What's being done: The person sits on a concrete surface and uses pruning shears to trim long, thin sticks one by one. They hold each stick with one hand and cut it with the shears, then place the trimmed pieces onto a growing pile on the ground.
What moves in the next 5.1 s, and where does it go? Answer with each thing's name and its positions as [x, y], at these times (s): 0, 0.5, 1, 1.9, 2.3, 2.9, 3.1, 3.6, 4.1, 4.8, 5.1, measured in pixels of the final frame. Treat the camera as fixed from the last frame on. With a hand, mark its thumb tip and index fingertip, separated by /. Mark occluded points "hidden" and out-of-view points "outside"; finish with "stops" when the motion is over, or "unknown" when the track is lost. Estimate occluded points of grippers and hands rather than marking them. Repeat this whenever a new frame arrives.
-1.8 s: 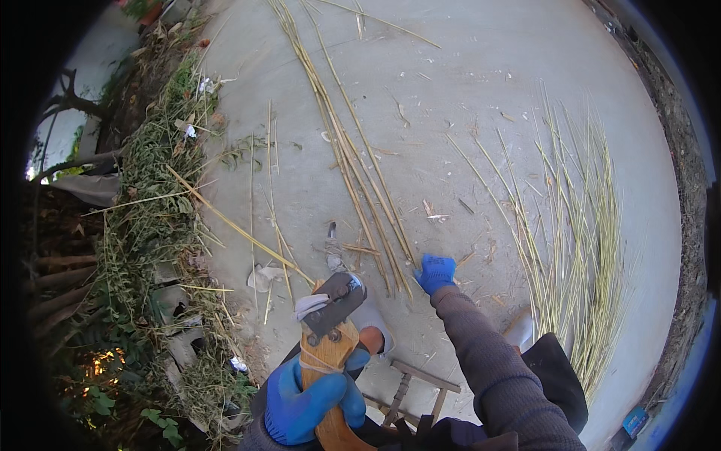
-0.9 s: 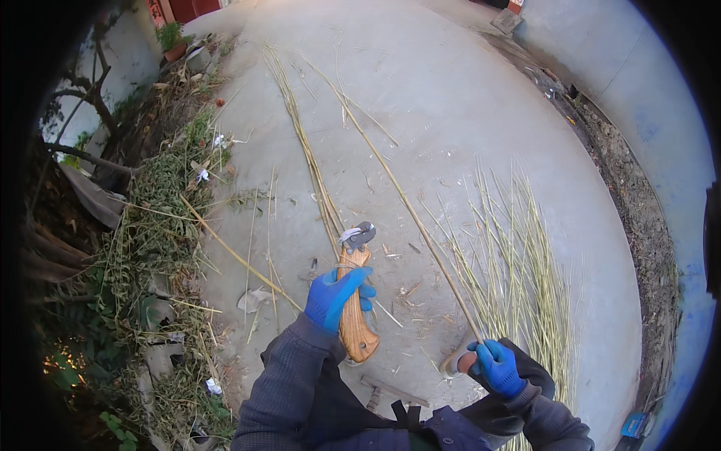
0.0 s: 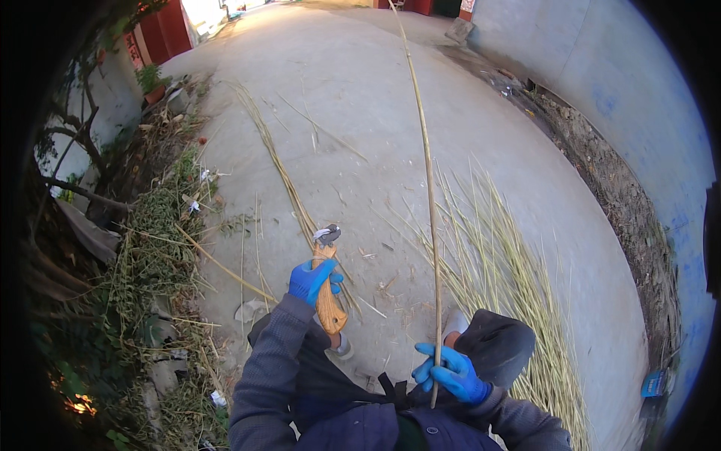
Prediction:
wooden-handled cutting tool: [324, 273] [349, 377] [357, 382] [387, 403] [387, 387] [400, 318] [408, 319] [339, 220] [377, 278] [384, 292] [299, 239]
long thin stick: [430, 192] [421, 203] [429, 223] [477, 255] [482, 235] [458, 209] [453, 199] [498, 275] [414, 255] [412, 261] [475, 290]
left hand: [332, 262]/[333, 264] [353, 389]/[353, 386] [366, 393]/[359, 385] [392, 417]/[383, 403] [394, 401]/[384, 387] [406, 327]/[407, 316] [416, 323]/[417, 318] [345, 212]/[348, 212] [383, 268]/[386, 267] [392, 285]/[394, 285] [302, 227]/[304, 226]
right hand: [436, 365]/[421, 350] [414, 225]/[400, 229] [414, 246]/[414, 247] [471, 268]/[448, 274] [510, 198]/[480, 200] [429, 341]/[423, 323] [420, 337]/[418, 322] [466, 418]/[470, 408] [422, 322]/[426, 319] [428, 333]/[424, 330] [468, 414]/[460, 408]

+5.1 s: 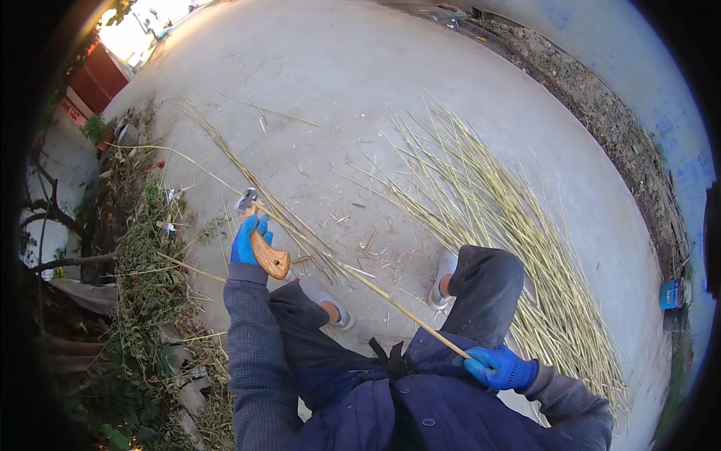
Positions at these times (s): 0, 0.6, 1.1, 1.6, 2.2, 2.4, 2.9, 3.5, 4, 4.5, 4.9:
wooden-handled cutting tool: [255, 228] [325, 256] [274, 238] [251, 236] [157, 273] [192, 269] [247, 239] [244, 245] [253, 249] stops
long thin stick: [321, 255] [333, 226] [314, 241] [329, 241] [454, 196] [457, 164] [497, 193] hidden hidden hidden hidden
small bunch of thin sticks: [257, 187] [257, 187] [257, 187] [257, 187] [257, 187] [257, 187] [257, 187] [257, 187] [262, 190] [289, 193] [299, 198]
left hand: [252, 216]/[257, 214] [327, 243]/[332, 240] [273, 228]/[277, 224] [245, 226]/[248, 223] [150, 261]/[151, 259] [188, 257]/[191, 251] [247, 226]/[251, 220] [243, 238]/[256, 240] [255, 245]/[268, 252] [251, 247]/[264, 249] [250, 236]/[263, 237]
right hand: [468, 368]/[458, 362] [393, 286]/[393, 278] [460, 342]/[449, 325] [501, 350]/[503, 344] [596, 339]/[597, 342] [590, 328]/[592, 330] [581, 313]/[582, 309] [355, 254]/[359, 244] [318, 262]/[323, 239] [358, 252]/[358, 247] [374, 262]/[375, 261]

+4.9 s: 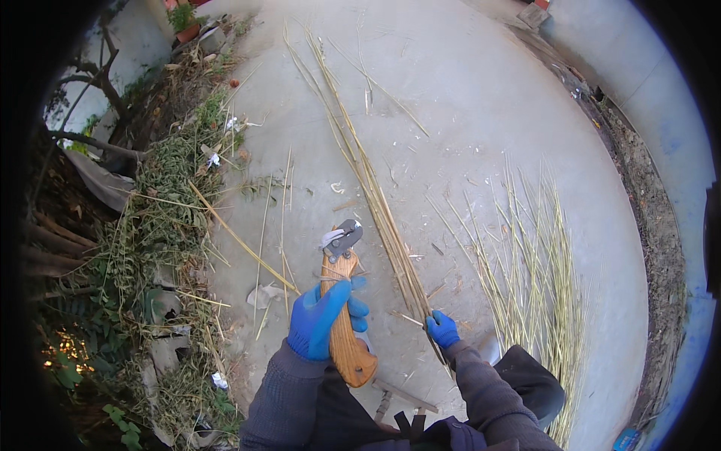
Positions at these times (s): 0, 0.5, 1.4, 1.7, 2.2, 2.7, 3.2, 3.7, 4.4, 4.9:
wooden-handled cutting tool: [339, 293] [339, 285] [389, 409] outside outside outside [401, 447] [394, 448] [397, 446] outside
long thin stick: hidden [395, 204] [536, 303] [555, 306] [546, 304] [533, 297] [529, 299] [543, 316] [515, 314] [540, 341]
small bunch of thin sticks: [375, 203] [364, 190] stops
left hand: [343, 286]/[354, 283] [343, 275]/[353, 270] [394, 420]/[398, 408] outside outside outside outside/[395, 449] outside/[394, 450] outside/[399, 446] outside
right hand: [427, 320]/[427, 317] [448, 327]/[440, 326] [524, 357]/[496, 351] [551, 319]/[522, 307] [535, 312]/[524, 304] [520, 307]/[510, 306] [510, 316]/[508, 316] [539, 315]/[534, 311] [486, 343]/[490, 339] [609, 280]/[568, 258]

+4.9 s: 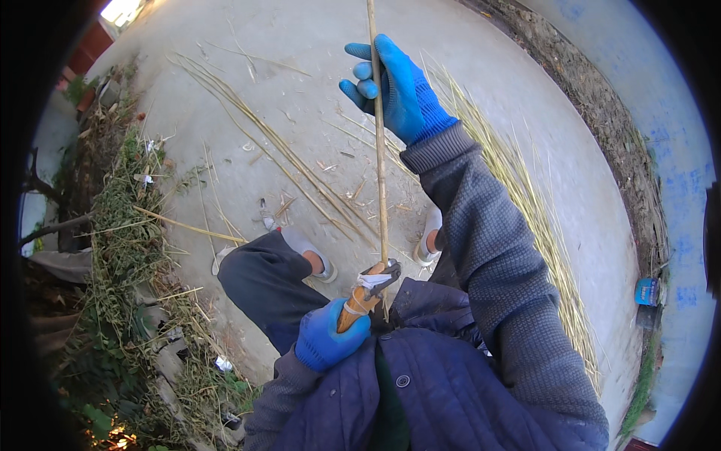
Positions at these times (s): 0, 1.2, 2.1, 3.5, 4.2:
wooden-handled cutting tool: [356, 308] [376, 170] [335, 148] [240, 154] [230, 151]
long thin stick: [380, 118] [377, 65] [366, 130] [325, 194] [331, 204]
left hand: [366, 321]/[357, 310] [389, 165]/[390, 165] [346, 137]/[344, 136] [242, 138]/[245, 138] [235, 135]/[236, 136]
right hand: [385, 40]/[352, 52] [417, 185]/[416, 167] [495, 273]/[488, 250] [496, 329]/[490, 315] [485, 341]/[480, 330]

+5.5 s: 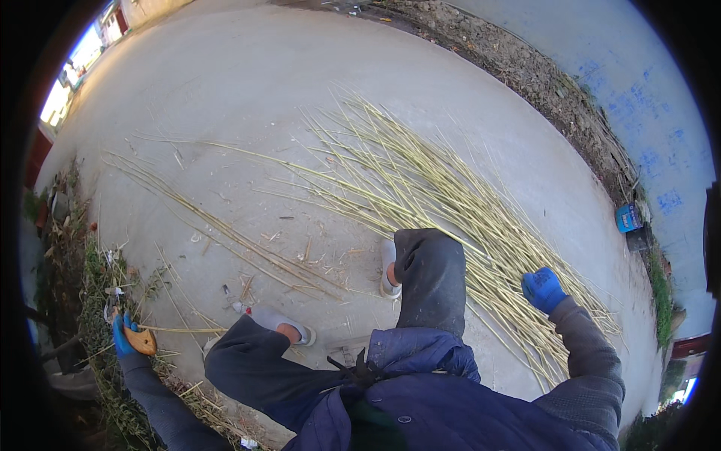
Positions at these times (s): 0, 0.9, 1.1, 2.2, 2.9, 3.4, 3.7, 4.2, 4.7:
wooden-handled cutting tool: [124, 324] [211, 279] [214, 275] [219, 284] [277, 360] [326, 382] [324, 378] [307, 373] [300, 364]
long thin stick: hidden [231, 231] [231, 231] [221, 226] [263, 167] [296, 150] [305, 146] [307, 173] [287, 167]
left hand: [115, 317]/[118, 309] [207, 267]/[218, 267] [213, 271]/[228, 271] [210, 270]/[226, 268] [287, 358]/[295, 349] [340, 389]/[343, 385] [337, 387]/[342, 382] [319, 386]/[315, 375] [317, 375]/[312, 371]
right hand: [525, 286]/[531, 287] [366, 222]/[370, 218] [322, 267]/[327, 258] [301, 273]/[307, 280] [296, 246]/[292, 256] [271, 183]/[263, 194] [284, 186]/[264, 195] [291, 255]/[272, 268] [269, 186]/[248, 213]

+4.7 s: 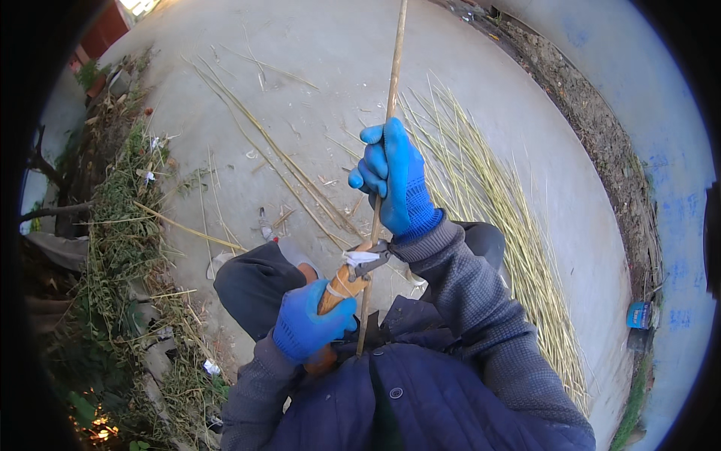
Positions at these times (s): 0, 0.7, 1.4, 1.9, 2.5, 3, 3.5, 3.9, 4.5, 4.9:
wooden-handled cutting tool: [337, 293] [329, 164] [370, 213] [296, 167] [260, 164] [353, 221] [269, 172] [360, 223] [152, 178] [153, 204]
long thin stick: [390, 118] [326, 96] [365, 140] [344, 179] [342, 202] [349, 175] [354, 212] [367, 183] [351, 248] [458, 226]
left hand: [350, 310]/[344, 305] [333, 151]/[338, 155] [379, 201]/[378, 201] [305, 156]/[306, 156] [266, 148]/[267, 147] [363, 215]/[365, 215] [276, 160]/[278, 160] [369, 211]/[368, 211] [149, 167]/[150, 166] [151, 191]/[154, 188]
right hand: [401, 114]/[368, 128] [405, 276]/[412, 268] [418, 252]/[425, 250] [469, 331]/[467, 308] [479, 344]/[477, 332] [399, 255]/[394, 251] [480, 357]/[477, 344] [409, 250]/[406, 246] [555, 372]/[557, 371] [569, 348]/[569, 347]

